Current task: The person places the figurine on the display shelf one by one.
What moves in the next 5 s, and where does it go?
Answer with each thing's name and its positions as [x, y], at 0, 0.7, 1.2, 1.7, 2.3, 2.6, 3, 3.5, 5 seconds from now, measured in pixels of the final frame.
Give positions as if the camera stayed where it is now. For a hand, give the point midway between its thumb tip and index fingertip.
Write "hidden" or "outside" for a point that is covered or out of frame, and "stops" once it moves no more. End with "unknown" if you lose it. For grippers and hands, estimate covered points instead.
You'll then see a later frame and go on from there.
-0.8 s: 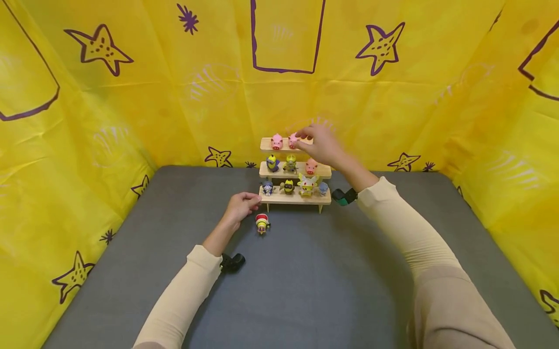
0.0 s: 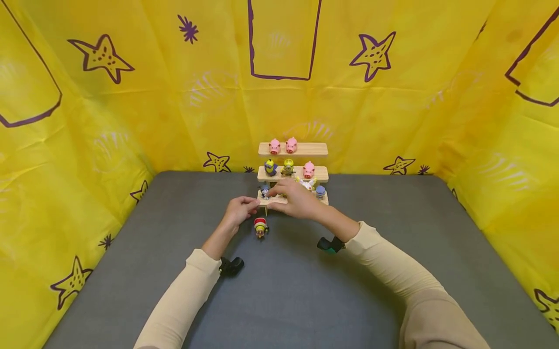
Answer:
small yellow and red figurine: [260, 228] [261, 229] [260, 230] [260, 229] [260, 226] [261, 223] [262, 220] [264, 209] [309, 146]
right hand: [263, 203] [256, 233] [255, 237] [254, 237] [253, 233] [253, 228] [256, 224] [260, 215] [306, 139]

